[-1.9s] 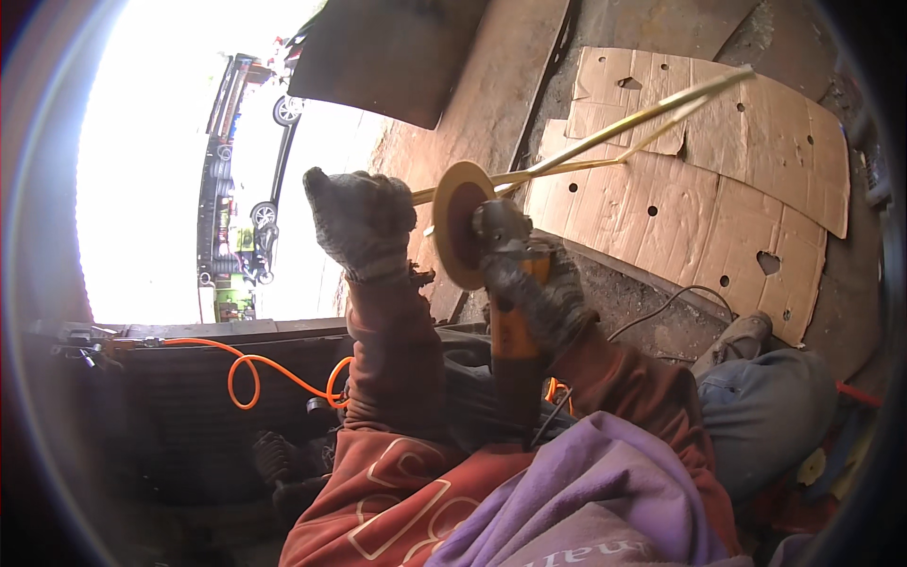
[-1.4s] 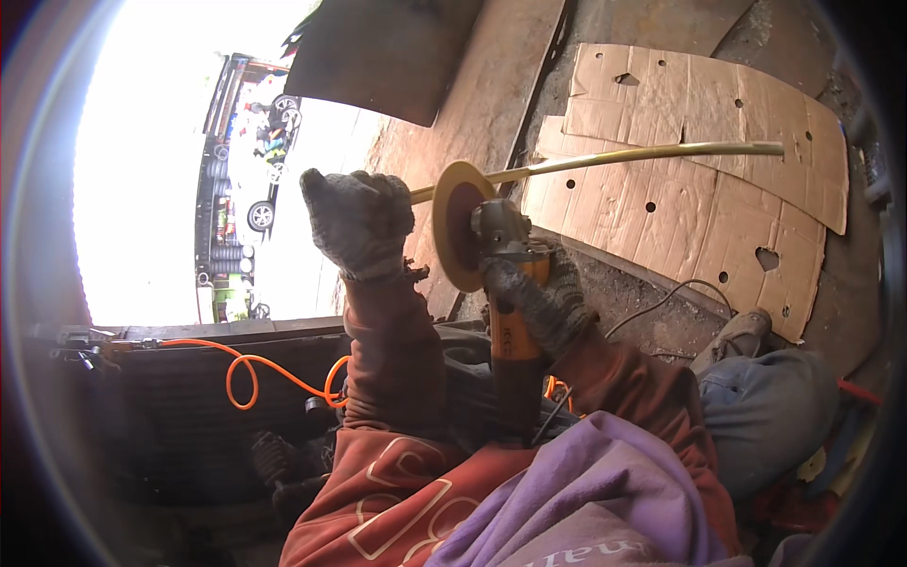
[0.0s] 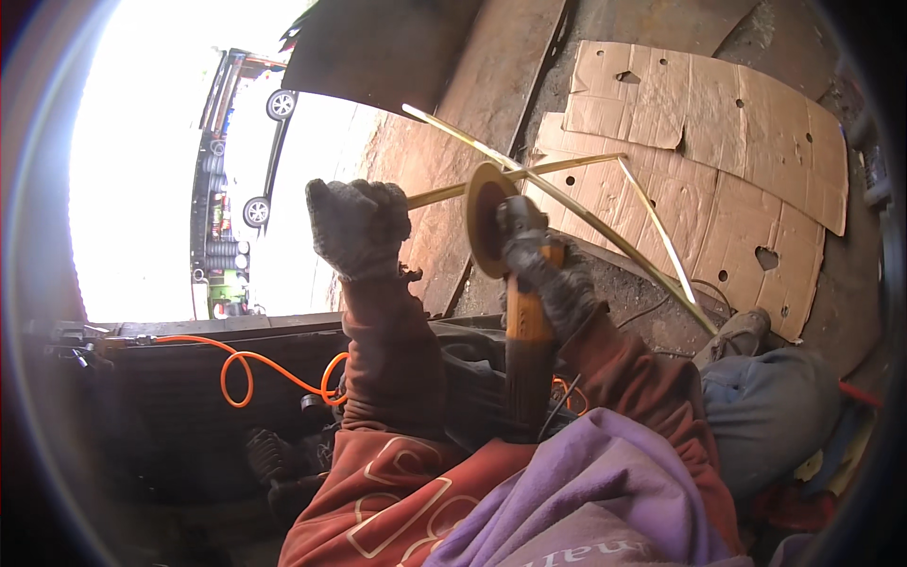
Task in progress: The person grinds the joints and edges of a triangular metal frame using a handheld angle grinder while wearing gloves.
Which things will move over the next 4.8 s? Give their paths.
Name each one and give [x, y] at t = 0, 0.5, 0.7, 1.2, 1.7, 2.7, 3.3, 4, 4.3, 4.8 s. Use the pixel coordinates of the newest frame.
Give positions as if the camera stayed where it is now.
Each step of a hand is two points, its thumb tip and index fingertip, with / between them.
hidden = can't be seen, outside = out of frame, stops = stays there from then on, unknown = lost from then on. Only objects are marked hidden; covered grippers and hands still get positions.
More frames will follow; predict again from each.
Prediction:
triangular brass tube frame: [524, 172] [526, 173] [529, 173] [529, 169] [530, 173] [567, 129] [563, 72] [565, 139] [562, 143] [545, 148]
orange angle grinder: [527, 291] [534, 285] [514, 290] [528, 289] [538, 282] [546, 257] [560, 240] [541, 264] [542, 262] [536, 272]
left hand: [313, 191]/[348, 208] [315, 197]/[354, 214] [316, 190]/[355, 208] [305, 182]/[337, 179] [300, 191]/[337, 212] [315, 40]/[355, 90] outside [329, 78]/[360, 106] [324, 94]/[356, 115] [290, 120]/[318, 150]
right hand: [516, 254]/[523, 245] [521, 249]/[526, 244] [498, 271]/[503, 260] [512, 253]/[521, 244] [527, 240]/[530, 235] [545, 214]/[551, 202] [581, 196]/[573, 174] [539, 224]/[551, 207] [538, 220]/[548, 212] [526, 232]/[539, 216]

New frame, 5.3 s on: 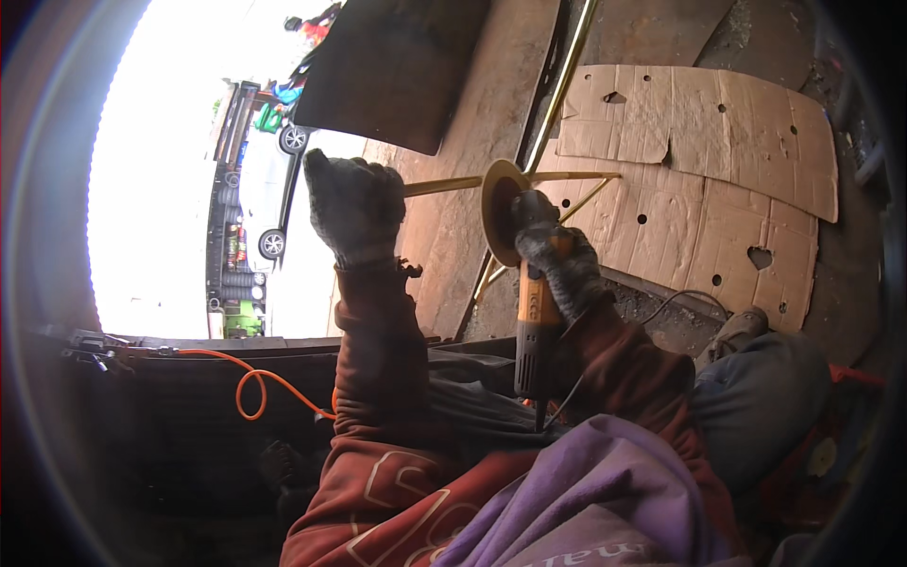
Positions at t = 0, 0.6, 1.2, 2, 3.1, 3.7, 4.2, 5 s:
triangular brass tube frame: [530, 176] [528, 176] [525, 180] [533, 184] [522, 192] [526, 191] [533, 192] [538, 192]
orange angle grinder: [533, 281] [532, 287] [527, 290] [539, 286] [522, 299] [536, 297] [533, 303] [540, 298]
left hand: [312, 161]/[336, 191] [321, 164]/[345, 190] [318, 174]/[350, 201] [346, 184]/[379, 196] [379, 193]/[351, 169] [366, 205]/[362, 181] [377, 200]/[381, 205] [396, 202]/[384, 210]
right hand: [522, 243]/[542, 232] [517, 251]/[538, 239] [514, 260]/[527, 244] [525, 253]/[542, 240] [513, 264]/[521, 255] [523, 264]/[536, 253] stops

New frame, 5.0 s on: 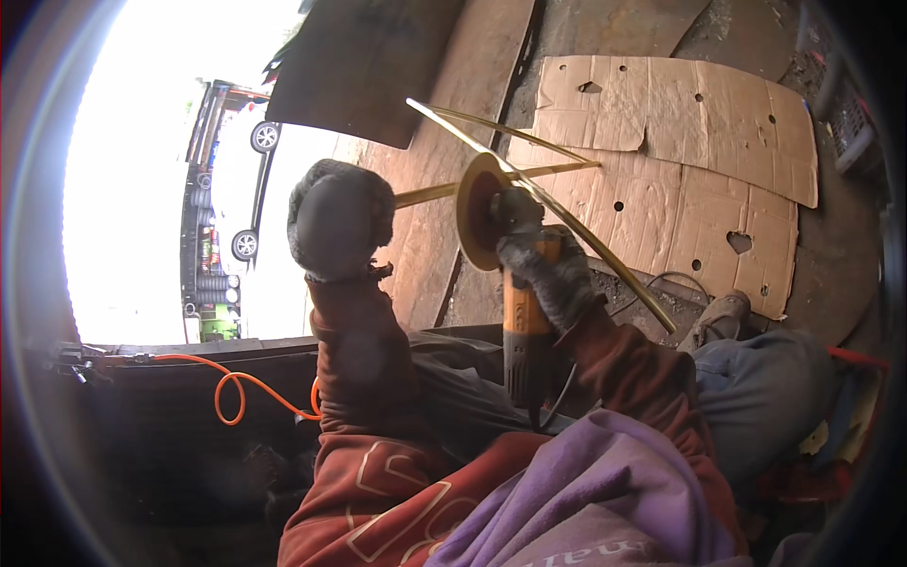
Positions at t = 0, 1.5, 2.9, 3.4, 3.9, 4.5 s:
triangular brass tube frame: [520, 174] [443, 189] [498, 123] [465, 150] [468, 185] [468, 193]
orange angle grinder: [523, 283] [796, 235] [779, 271] [724, 350] [505, 302] [493, 299]
left hand: [373, 186]/[361, 195] [275, 175]/[338, 111] [381, 14]/[432, 28] [287, 46]/[340, 52] [271, 172]/[315, 160] [268, 221]/[301, 241]
right hand: [509, 253]/[520, 239] [844, 160]/[799, 141] [837, 184]/[798, 170] [788, 316]/[737, 254] [487, 271]/[502, 257] [470, 273]/[490, 249]

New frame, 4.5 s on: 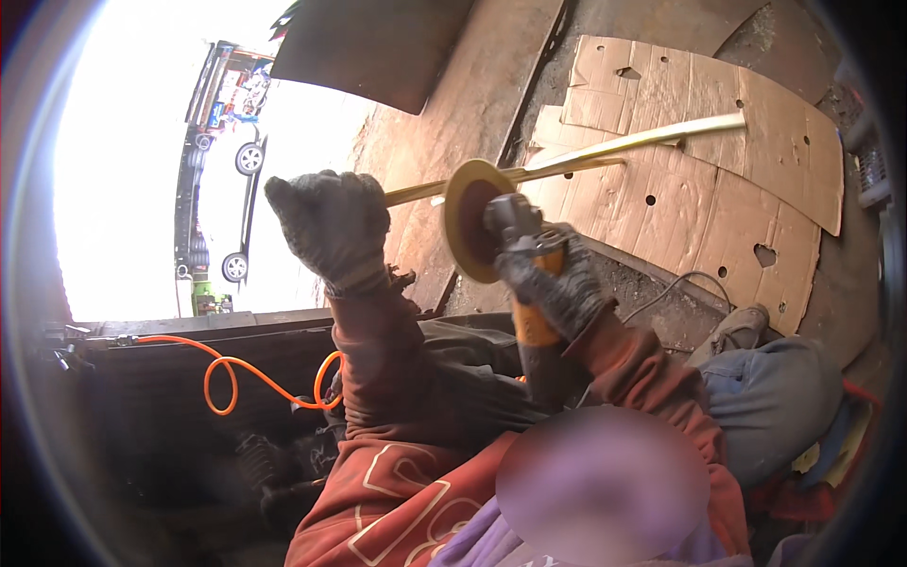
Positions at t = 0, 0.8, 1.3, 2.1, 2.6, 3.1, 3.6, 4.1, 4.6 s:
triangular brass tube frame: [524, 173] [552, 178] [539, 165] [545, 165] [558, 185] [584, 165] [569, 166] [572, 171] [565, 131]
orange angle grinder: [533, 295] [553, 291] [534, 302] [529, 297] [545, 297] [560, 291] [550, 297] [549, 290] [731, 279]
left hand: [272, 190]/[313, 216] [294, 174]/[350, 198] [277, 139]/[330, 145] [306, 123]/[357, 132] [327, 126]/[386, 175] [374, 73]/[439, 104] [364, 111]/[416, 135] [354, 129]/[414, 172] [523, 68]/[537, 74]
right hand: [511, 264]/[531, 237] [544, 252]/[560, 238] [530, 263]/[533, 246] [534, 249]/[530, 238] [571, 238]/[560, 218] [587, 229]/[572, 211] [563, 253]/[553, 241] [564, 249]/[553, 236] [814, 203]/[747, 180]

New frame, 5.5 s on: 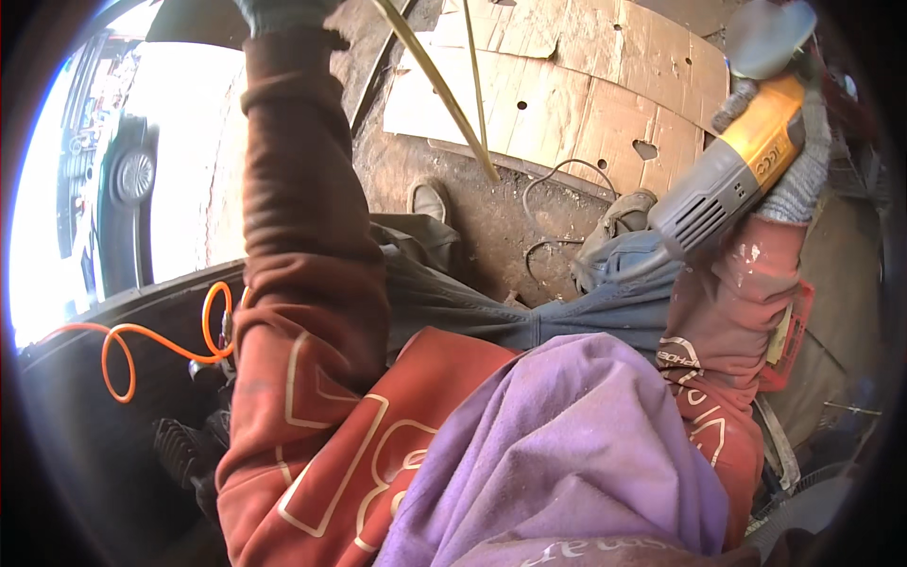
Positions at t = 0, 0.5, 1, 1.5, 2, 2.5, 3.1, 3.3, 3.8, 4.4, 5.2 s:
triangular brass tube frame: [418, 50] [394, 62] [386, 16] [371, 31] [360, 46] [333, 88] [333, 90] [338, 84] [335, 87] [345, 79] [330, 90]
orange angle grinder: [751, 145] [849, 145] [602, 111] [489, 168] [477, 163] [469, 164] [473, 163] [469, 156] [471, 156] [477, 158] [469, 159]
left hand: outside outside/[393, 6] outside outside outside/[261, 10] [209, 59]/[229, 81] [207, 61]/[228, 78] [213, 54]/[236, 68] [208, 61]/[232, 69] [220, 48]/[241, 63] [209, 62]/[226, 78]

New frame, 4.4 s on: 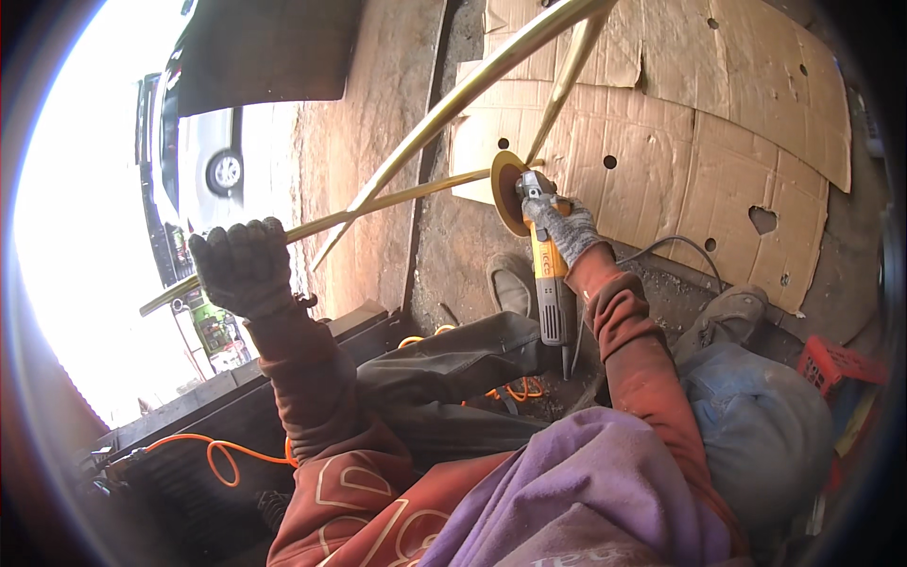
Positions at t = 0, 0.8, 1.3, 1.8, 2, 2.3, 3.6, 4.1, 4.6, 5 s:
triangular brass tube frame: [351, 214] [346, 214] [348, 216] [350, 215] [347, 212] [346, 218] [341, 185] [350, 214] stops
orange angle grinder: [544, 247] [532, 258] [526, 256] [529, 247] [526, 261] [500, 259] [509, 240] [526, 246] stops
left hand: [196, 241]/[223, 258] [201, 238]/[223, 258] [205, 240]/[229, 258] [205, 240]/[230, 258] [209, 237]/[230, 256] [221, 243]/[237, 261] [207, 197]/[227, 216] [214, 241]/[240, 265] [212, 229]/[241, 253] [214, 230]/[242, 256]
right hand: [525, 205]/[541, 202] [507, 222]/[528, 213] [501, 219]/[520, 209] [506, 205]/[524, 198] [500, 225]/[518, 213] [474, 224]/[495, 208] [488, 196]/[505, 188] [509, 200]/[522, 195] [513, 203]/[530, 197] [505, 202]/[516, 194]

